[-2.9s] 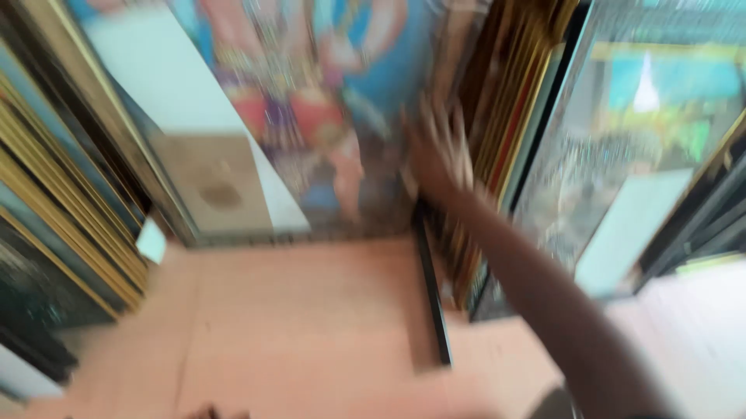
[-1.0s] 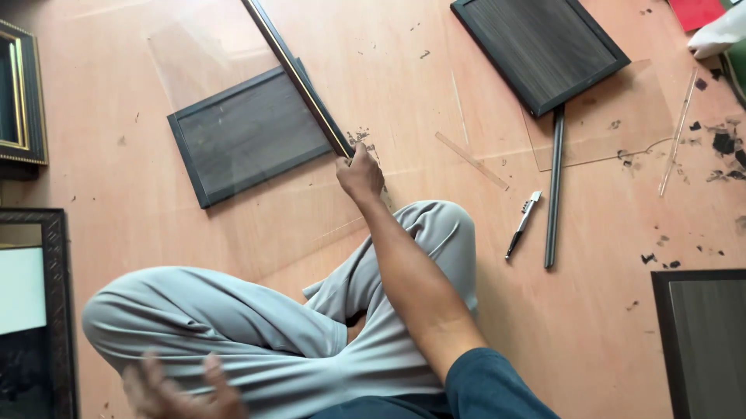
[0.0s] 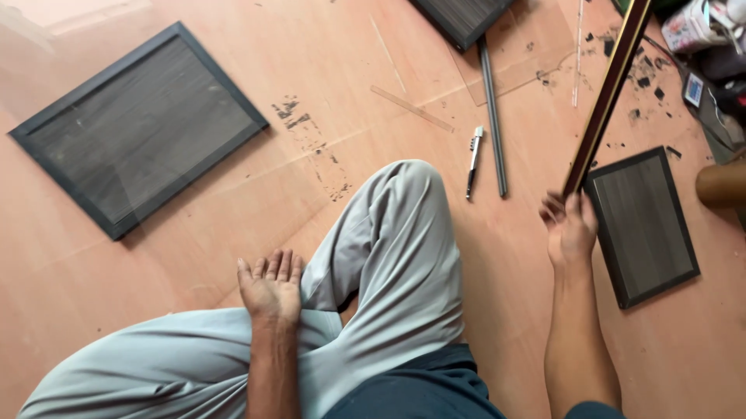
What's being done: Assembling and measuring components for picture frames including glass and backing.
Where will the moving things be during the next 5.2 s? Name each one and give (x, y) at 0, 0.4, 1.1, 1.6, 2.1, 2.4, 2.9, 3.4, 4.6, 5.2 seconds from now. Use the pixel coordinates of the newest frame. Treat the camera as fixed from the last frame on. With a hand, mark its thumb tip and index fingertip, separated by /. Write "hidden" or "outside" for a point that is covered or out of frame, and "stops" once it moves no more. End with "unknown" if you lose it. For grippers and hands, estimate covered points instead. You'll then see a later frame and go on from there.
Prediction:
maroon and gold moulding strip: (610, 87) (544, 116) (524, 104) stops
black frame with wood-grain backing: (140, 130) (140, 130) (140, 130) (140, 130) (140, 130) (140, 130) (140, 130) (140, 130) (168, 171) (184, 158)
black frame with wood-grain backing: (462, 12) (462, 12) (462, 12) (462, 12) (462, 12) outside outside (333, 42) (382, 23) (382, 23)
large clear glass sheet: (146, 134) (146, 134) (146, 134) (146, 134) (146, 134) (119, 163) (39, 144) outside (3, 185) (53, 155)
narrow glass offcut: (411, 108) (411, 108) (418, 97) (578, 67) (554, 87) stops
left hand: (240, 263)/(265, 256) (212, 306)/(217, 288) unknown
right hand: (573, 194)/(566, 190) (553, 239)/(554, 245) (434, 135)/(445, 132) (576, 118)/(589, 112) (474, 53)/(489, 57) (457, 47)/(473, 56) (432, 44)/(440, 45) (395, 91)/(409, 88) (223, 243)/(219, 222) (217, 143)/(216, 152)

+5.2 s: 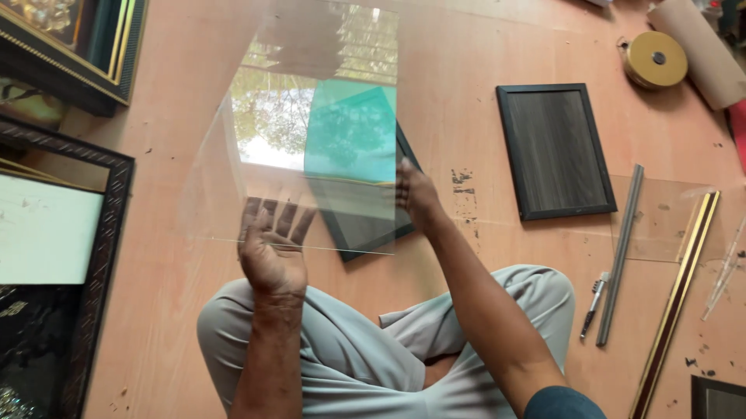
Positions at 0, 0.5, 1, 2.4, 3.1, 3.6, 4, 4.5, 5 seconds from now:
large clear glass sheet: (309, 122) (343, 120) (439, 136) (440, 152) (445, 151) (442, 160) (445, 151) (457, 143) (457, 143)
thin dark grey moulding strip: (620, 255) (620, 255) (620, 255) (620, 255) (620, 255) (620, 255) (620, 255) (626, 233) (627, 240)
left hand: (261, 214)/(258, 191) (273, 219)/(278, 180) (303, 149)/(310, 166) (338, 188)/(314, 172) (335, 188)/(315, 170) (334, 189)/(313, 170) (337, 190)/(316, 170) (299, 166)/(301, 160) (329, 210)/(311, 201)
right hand: (395, 169)/(384, 174) (438, 113)/(427, 114) (540, 160)/(535, 146) (505, 169)/(505, 159) (490, 193)/(481, 201) (488, 195)/(480, 203) (573, 202)/(525, 208) (606, 312)/(609, 307) (589, 320)/(599, 323)

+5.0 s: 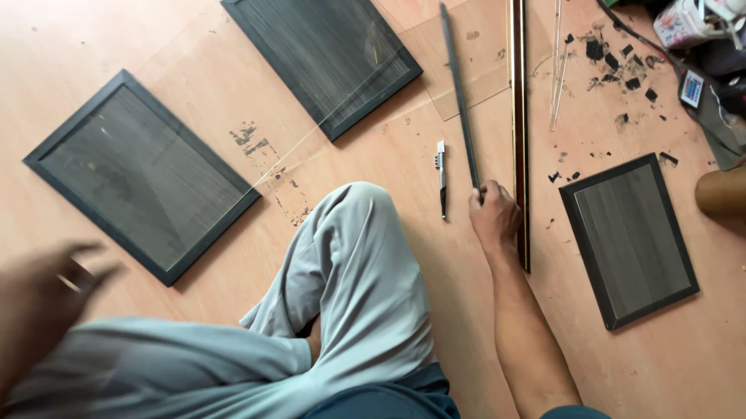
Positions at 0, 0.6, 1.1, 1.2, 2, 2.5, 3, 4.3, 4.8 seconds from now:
maroon and gold moulding strip: (520, 122) (542, 148) (458, 45) (416, 58) (180, 133) (190, 141) (195, 143) stops
thin dark grey moulding strip: (460, 99) (443, 117) stops
left hand: (85, 290)/(67, 290) (148, 345)/(115, 364) (137, 256)/(115, 259) (120, 199)/(102, 200) (213, 159)/(144, 98) (215, 155)/(149, 97) (217, 155)/(154, 99) stops
right hand: (472, 194)/(482, 192) (545, 234)/(547, 234) (439, 138)/(454, 114) (348, 139)/(348, 107) (244, 200)/(238, 161) (245, 201)/(245, 169) stops

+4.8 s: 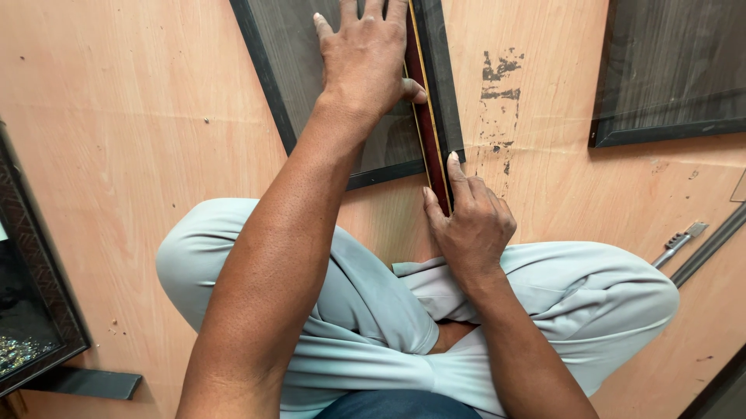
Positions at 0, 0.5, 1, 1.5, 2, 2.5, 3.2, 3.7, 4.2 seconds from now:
maroon and gold moulding strip: (420, 93) (420, 92) (444, 98) (430, 100) (427, 101) (422, 99) (406, 83) (401, 81) (407, 94)
pen-shaped glass cutter: (676, 246) (676, 246) (676, 246) (712, 249) (609, 104) (470, 148) outside outside outside
left hand: (424, 99)/outside (426, 108)/outside (426, 108)/outside (426, 109)/outside (424, 108)/outside (425, 106)/outside (418, 110)/outside (416, 109)/outside (422, 116)/outside
right hand: (429, 192)/(454, 159) (431, 201)/(457, 161) (719, 246)/(734, 242) (714, 242)/(735, 245) (614, 125)/(610, 98) (455, 133)/(460, 123) outside outside outside

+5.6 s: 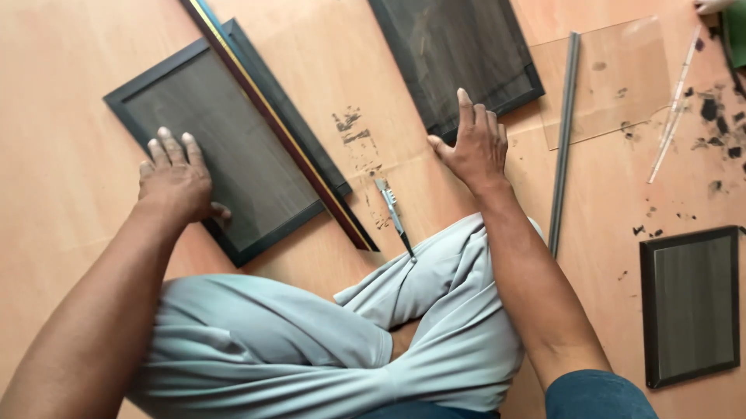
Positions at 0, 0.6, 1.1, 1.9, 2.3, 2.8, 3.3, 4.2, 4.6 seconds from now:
black frame with wood-grain backing: (455, 49) (443, 55) (439, 58) (452, 59) (488, 83) (540, 119) (604, 162) stops
large clear glass sheet: (338, 87) (338, 87) (338, 87) (338, 87) (338, 87) (338, 87) (338, 87) (362, 68) (533, 82)
left hand: (230, 219)/(188, 136) (446, 195)/(412, 156) (478, 187)/(454, 157) (369, 208)/(363, 169) (341, 192)/(339, 158) (336, 186)/(331, 157) (216, 186)/(180, 134) (252, 221)/(188, 149) (193, 177)/(152, 154)
right hand: (431, 141)/(463, 90) (527, 94)/(541, 100) (542, 97)/(548, 100) (534, 81)/(549, 83) unknown

